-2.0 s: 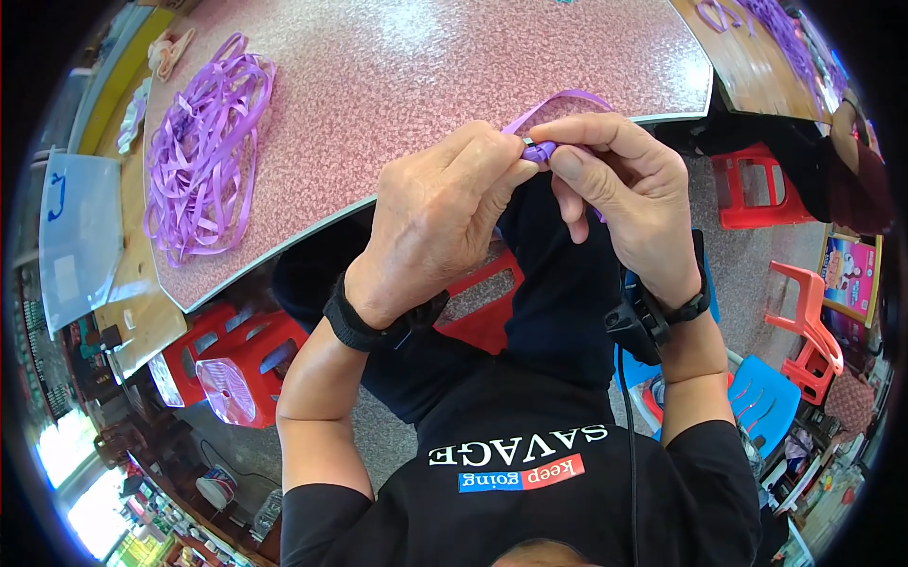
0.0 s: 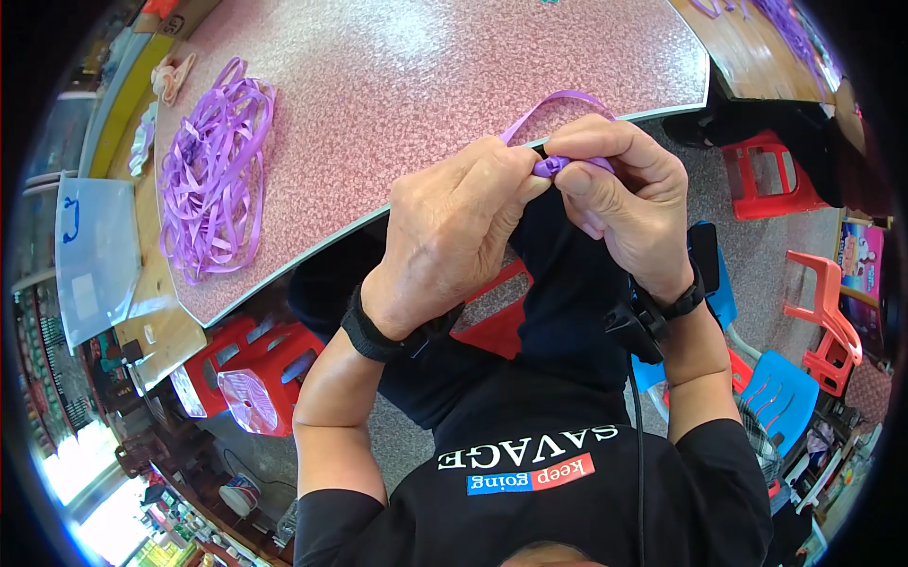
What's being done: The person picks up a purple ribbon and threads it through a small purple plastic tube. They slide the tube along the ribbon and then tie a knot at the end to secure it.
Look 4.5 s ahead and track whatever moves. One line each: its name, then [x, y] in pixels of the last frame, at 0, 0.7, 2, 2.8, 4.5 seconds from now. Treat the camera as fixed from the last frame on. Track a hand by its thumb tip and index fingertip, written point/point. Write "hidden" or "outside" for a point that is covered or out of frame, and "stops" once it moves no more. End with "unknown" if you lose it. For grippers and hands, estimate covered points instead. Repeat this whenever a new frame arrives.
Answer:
purple ribbon: [565, 95] [566, 97] [560, 94] [616, 137] hidden
small purple plastic tube: [548, 167] [557, 183] [550, 168] [656, 136] hidden
left hand: [537, 182]/[528, 167] [553, 206]/[542, 218] [543, 182]/[541, 188] [642, 36]/[671, 36] [516, 22]/[532, 37]
right hand: [565, 174]/[551, 147] [570, 202]/[566, 169] [570, 173]/[551, 156] [676, 136]/[645, 121] unknown

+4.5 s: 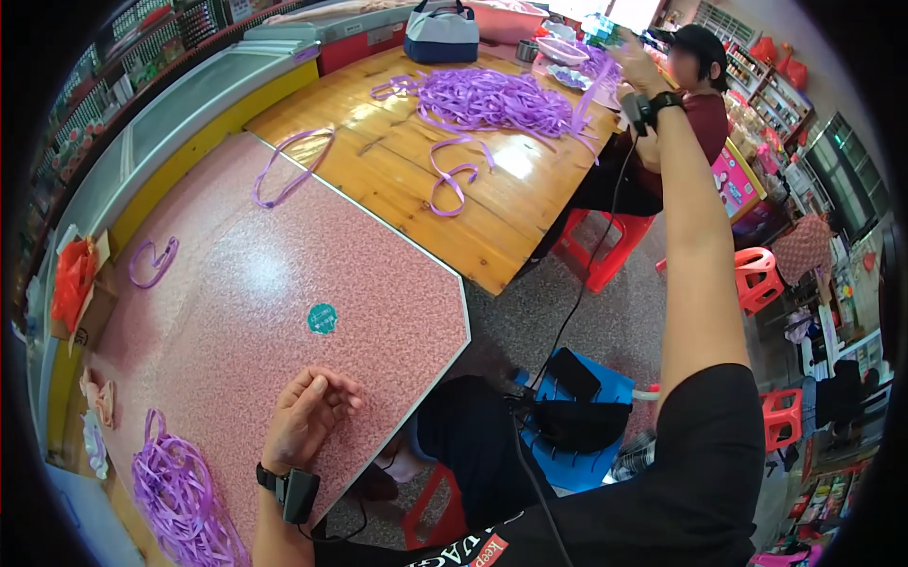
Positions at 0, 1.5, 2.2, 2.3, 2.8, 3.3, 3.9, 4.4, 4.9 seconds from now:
purple ribbon: [593, 85] [325, 287] [272, 431] [313, 405] [367, 447] [417, 480] [360, 527] [337, 528] [334, 513]
small purple plastic tube: hidden hidden hidden hidden hidden hidden hidden outside [377, 555]
left hand: [315, 378]/[330, 384] [339, 367]/[324, 331] [239, 425]/[264, 404] [238, 393]/[265, 368] [161, 325]/[201, 295] [200, 392]/[239, 355] [322, 540]/[357, 495] [272, 539]/[302, 477] [290, 507]/[317, 465]
right hand: [600, 60]/[599, 50] [312, 263]/[312, 275] [409, 511]/[387, 489] [410, 530]/[367, 500] [368, 413]/[371, 399] [528, 377]/[524, 366] [513, 503]/[505, 495] [398, 547]/[366, 536] [385, 529]/[353, 514]

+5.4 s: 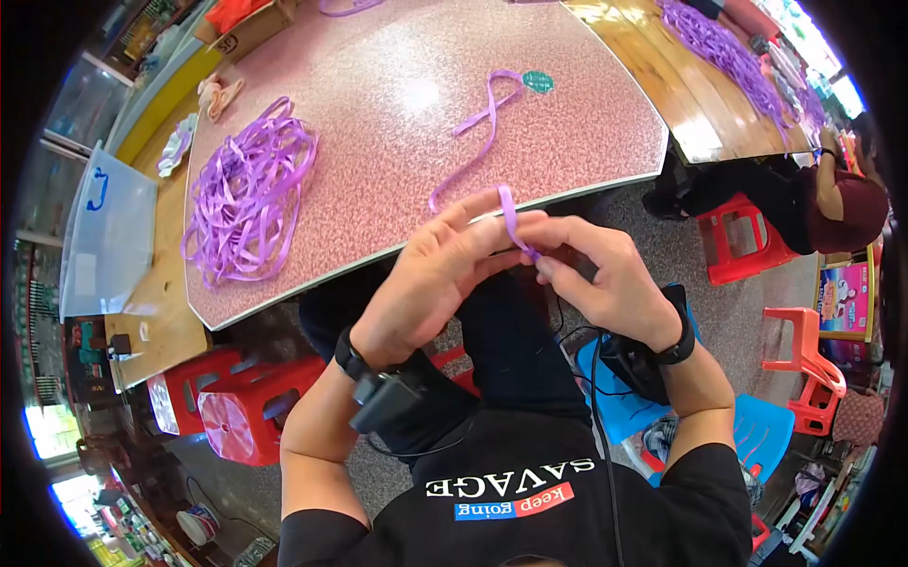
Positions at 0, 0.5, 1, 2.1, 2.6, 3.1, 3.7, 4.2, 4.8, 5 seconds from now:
purple ribbon: [506, 203] [470, 136] [444, 164] [444, 159] [454, 146] [459, 159] [463, 161] [464, 172] stops
small purple plastic tube: [533, 255] [649, 124] hidden [614, 94] stops
left hand: [483, 213]/[510, 192] [266, 169]/[288, 147] [301, 170]/[351, 133] [411, 185]/[421, 189] [435, 167]/[433, 165] [446, 184]/[444, 180] [447, 179]/[444, 173] [445, 174]/[435, 162] [443, 182]/[435, 177] [444, 179]/[439, 168]
right hand: [551, 261]/[528, 225] [657, 118]/[641, 114] [572, 89]/[562, 70] [479, 133]/[475, 124] [454, 151]/[449, 146] [455, 159]/[451, 167] [463, 158]/[449, 145] [464, 168]/[455, 173] [463, 175]/[455, 176] [468, 160]/[456, 172]

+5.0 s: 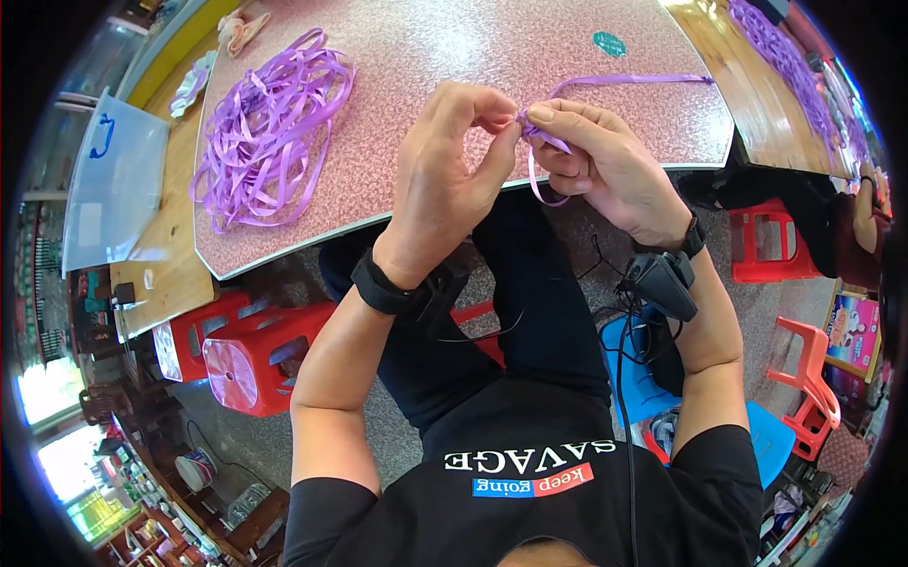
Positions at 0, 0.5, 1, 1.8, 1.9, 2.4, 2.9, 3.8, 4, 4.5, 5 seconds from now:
purple ribbon: [533, 130] [536, 128] [532, 124] [562, 122] [561, 122] [562, 121] [567, 123] [567, 131] stops
left hand: [512, 131]/[509, 117] [503, 125]/[508, 112] [512, 128]/[505, 119] [515, 124]/[515, 117] [515, 124]/[515, 118] [520, 124]/[520, 121] [520, 128]/[523, 127] [525, 133]/[524, 133] [523, 136]/[521, 135] [532, 142]/[528, 139] [526, 142]/[523, 141]
right hand: [543, 113]/[525, 125] [547, 113]/[521, 128] [532, 125]/[521, 117] [537, 122]/[533, 114] [538, 124]/[533, 117] [551, 123]/[541, 108] [559, 124]/[544, 112] [553, 134]/[551, 124] [547, 139]/[544, 130] [551, 139]/[546, 132] [550, 138]/[538, 127]

